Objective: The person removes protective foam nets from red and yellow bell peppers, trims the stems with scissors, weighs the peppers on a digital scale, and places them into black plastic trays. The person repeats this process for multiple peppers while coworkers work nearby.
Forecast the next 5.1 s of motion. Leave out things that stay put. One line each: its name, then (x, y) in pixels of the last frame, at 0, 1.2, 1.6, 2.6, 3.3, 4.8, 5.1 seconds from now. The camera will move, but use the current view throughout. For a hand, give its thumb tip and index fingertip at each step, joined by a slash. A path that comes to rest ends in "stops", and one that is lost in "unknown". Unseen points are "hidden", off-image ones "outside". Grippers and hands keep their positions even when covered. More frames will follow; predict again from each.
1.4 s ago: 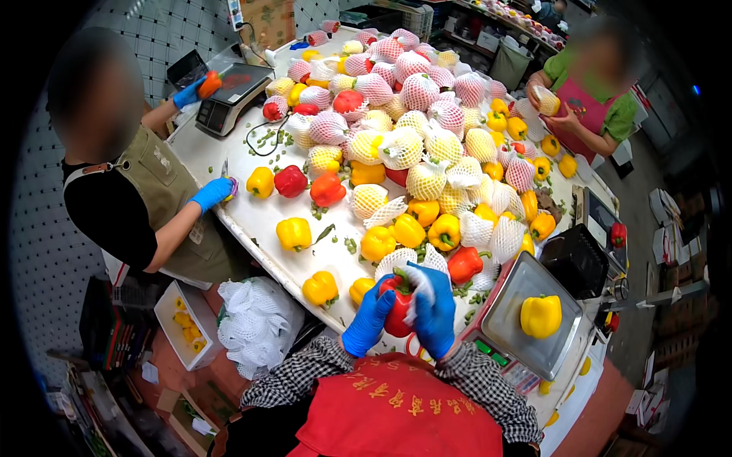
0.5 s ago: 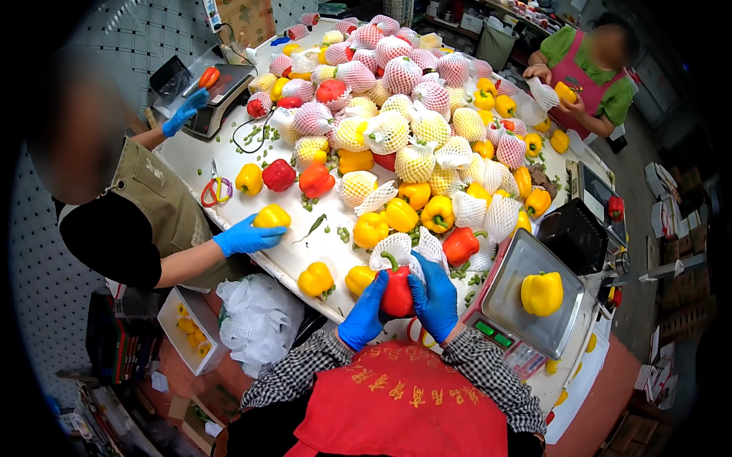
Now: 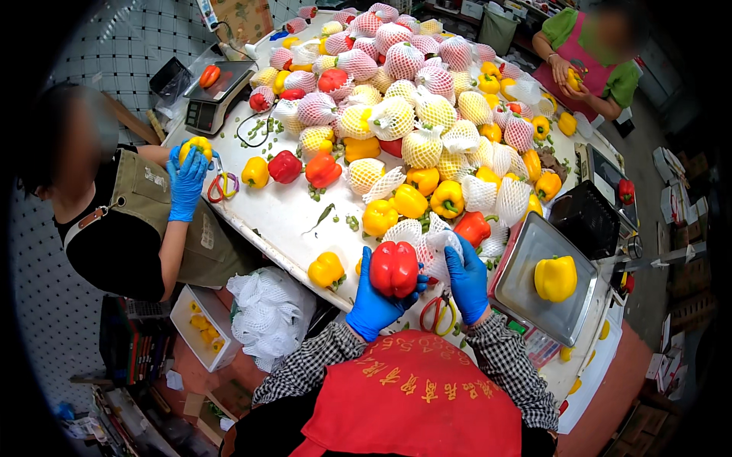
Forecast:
red bell pepper: (393, 270) (371, 247) (379, 249) (375, 247) (379, 246) (402, 297) (405, 297)
red and yellow handled scissors: (439, 312) (439, 312) (439, 312) (439, 312) (439, 312) (450, 322) (447, 324)
left hand: (362, 251)/(415, 260) (339, 238)/(378, 232) (350, 242)/(385, 233) (347, 239)/(376, 231) (350, 237)/(385, 230) (399, 281)/(410, 277) (404, 282)/(415, 280)
right hand: (446, 249)/(448, 234) (441, 275)/(435, 251) (416, 284)/(405, 259) (446, 273)/(441, 254) (430, 282)/(422, 268) (436, 342)/(445, 316) (433, 344)/(441, 316)

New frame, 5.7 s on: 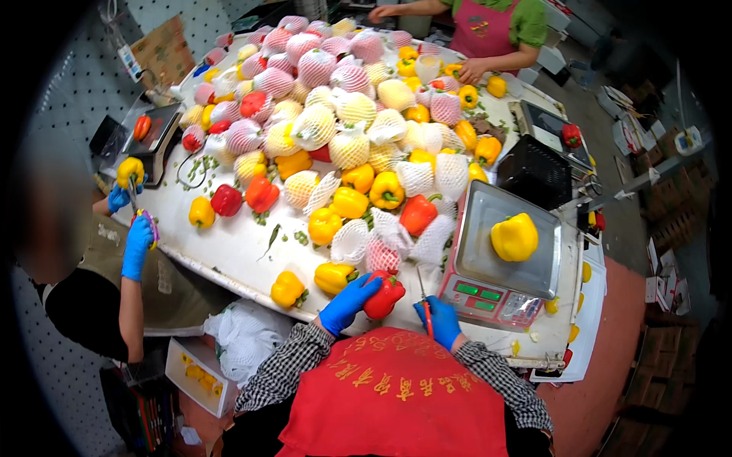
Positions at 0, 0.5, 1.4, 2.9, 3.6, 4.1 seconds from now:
red bell pepper: (383, 295) (475, 249) (507, 253) stops
black plastic tray: hidden hidden hidden (536, 174) (544, 181) (460, 297)
left hand: (379, 279)/(389, 274) (463, 258)/(450, 224) (421, 256)/(420, 248) (418, 274)/(419, 277) (408, 242)/(417, 236) (447, 256)/(448, 237)
right hand: (412, 311)/(420, 302) (418, 319)/(419, 307) (526, 307)/(519, 302) (543, 192)/(540, 191) (568, 205)/(566, 193) (481, 296)/(476, 276)

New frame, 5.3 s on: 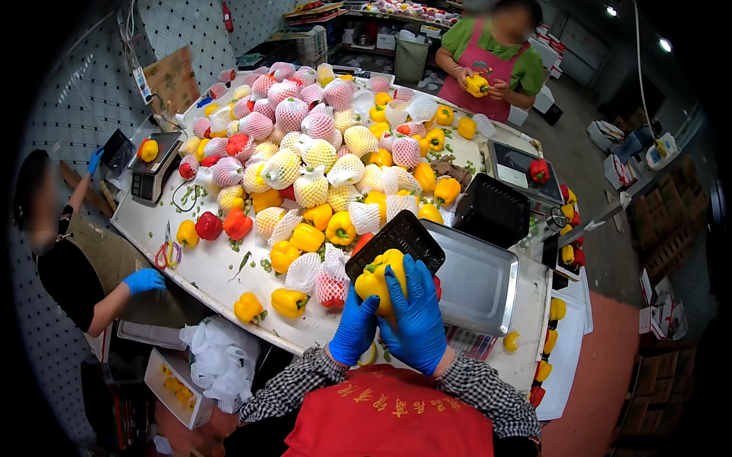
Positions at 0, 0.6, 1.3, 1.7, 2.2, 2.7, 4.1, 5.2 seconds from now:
red bell pepper: (435, 288) (418, 291) (433, 277) (432, 286) (473, 306) (534, 367) (578, 325) (581, 316)
large yellow bell pepper: (382, 281) (325, 294) (353, 305) (385, 309) (422, 313) (496, 355) (562, 327) (570, 315)
black plastic tray: (397, 248) (351, 277) (376, 289) (405, 293) (453, 312) (519, 360) (569, 327) (570, 319)
left hand: (374, 296)/(375, 269) (299, 293)/(318, 280) (332, 302)/(345, 290) (361, 303)/(377, 290) (398, 298)/(418, 294) (488, 337)/(493, 340) (552, 317)/(551, 320) (562, 332)/(559, 328)
right hand: (380, 317)/(387, 271) (409, 304)/(438, 264) (426, 284)/(445, 257) (421, 299)/(454, 267) (484, 332)/(523, 311) (521, 384)/(539, 376) (581, 329)/(576, 327) (563, 333)/(560, 331)

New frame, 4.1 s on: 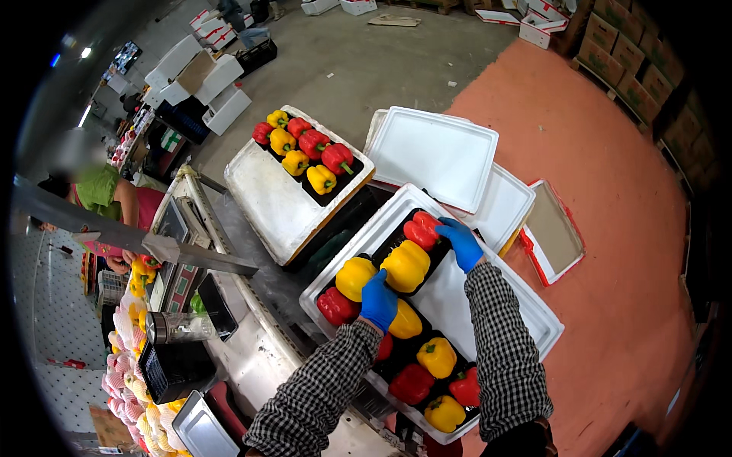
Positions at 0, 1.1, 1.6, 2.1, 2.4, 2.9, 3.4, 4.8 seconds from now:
red bell pepper: (422, 231) (407, 219) stops
large yellow bell pepper: (405, 266) (385, 251) stops
left hand: (382, 269)/(390, 266) (370, 327)/(372, 312) outside/(377, 452) outside outside outside outside outside
right hand: (437, 225)/(434, 220) (425, 256)/(424, 251) (347, 359)/(334, 346) outside outside outside outside outside

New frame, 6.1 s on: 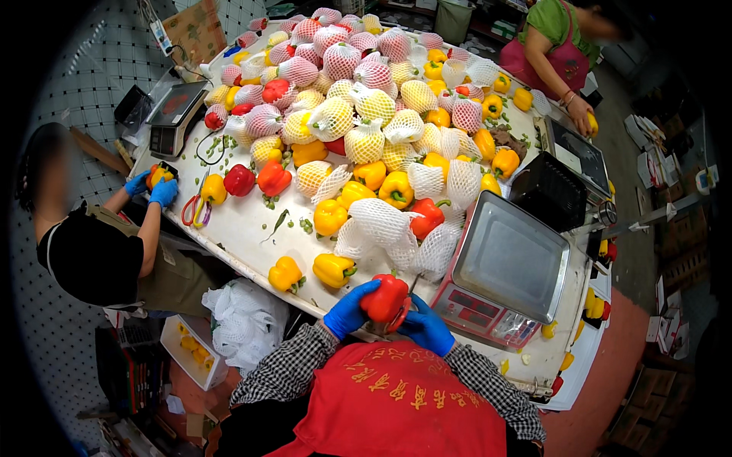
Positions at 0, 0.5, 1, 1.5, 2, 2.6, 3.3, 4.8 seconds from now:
red and yellow handled scissors: (399, 313) (426, 311) (415, 321) (400, 316) (405, 311) stops
red bell pepper: (384, 299) (373, 289) (378, 301) (382, 292) (443, 278) (526, 242) (494, 245) (494, 245)
red bell pepper: (263, 121) (263, 121) (263, 121) (263, 121) (263, 121) (263, 121) (263, 121) (334, 211)
white foam net: (263, 121) (263, 121) (263, 121) (263, 121) (263, 121) (263, 121) (263, 121) (327, 206)
left hand: (375, 281)/(390, 281) (374, 284)/(380, 269) (385, 303)/(390, 283) (380, 280)/(389, 268) (411, 292)/(416, 262) (311, 226)/(315, 220) (279, 130)/(252, 116) (305, 213)/(319, 197)
right hand: (406, 308)/(400, 293) (419, 322)/(416, 297) (413, 321)/(407, 303) (407, 319)/(415, 292) (438, 285)/(461, 248) (522, 241)/(540, 221) (521, 242)/(531, 223) (417, 256)/(425, 230)

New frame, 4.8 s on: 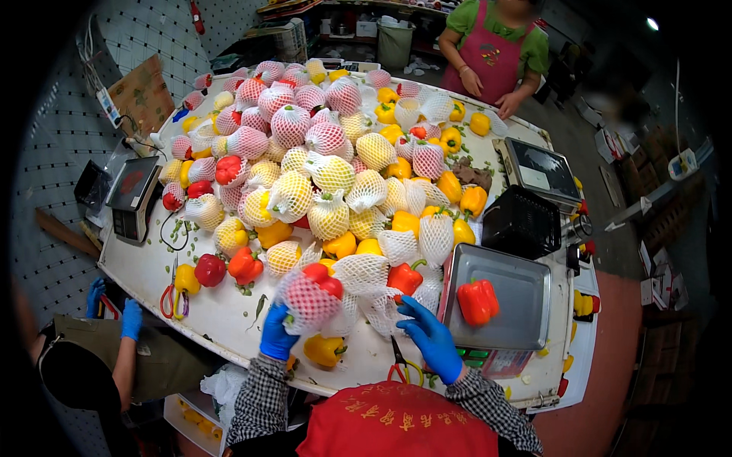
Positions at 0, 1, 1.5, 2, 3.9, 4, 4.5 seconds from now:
red bell pepper: (312, 295) (394, 332) (359, 338) (353, 343) (346, 358) stops
white foam net: (307, 302) (371, 353) stops
left hand: (285, 303)/(294, 282) (303, 310)/(323, 286) (339, 336)/(357, 324) (328, 338)/(351, 325) (356, 379)/(328, 329) (356, 380)/(327, 328) (351, 380)/(337, 323)
right hand: (404, 330)/(406, 301) (423, 323)/(399, 317) (396, 369)/(401, 352) (397, 369)/(409, 345) (379, 381)/(390, 361) (380, 381)/(391, 362) (391, 368)/(401, 347)

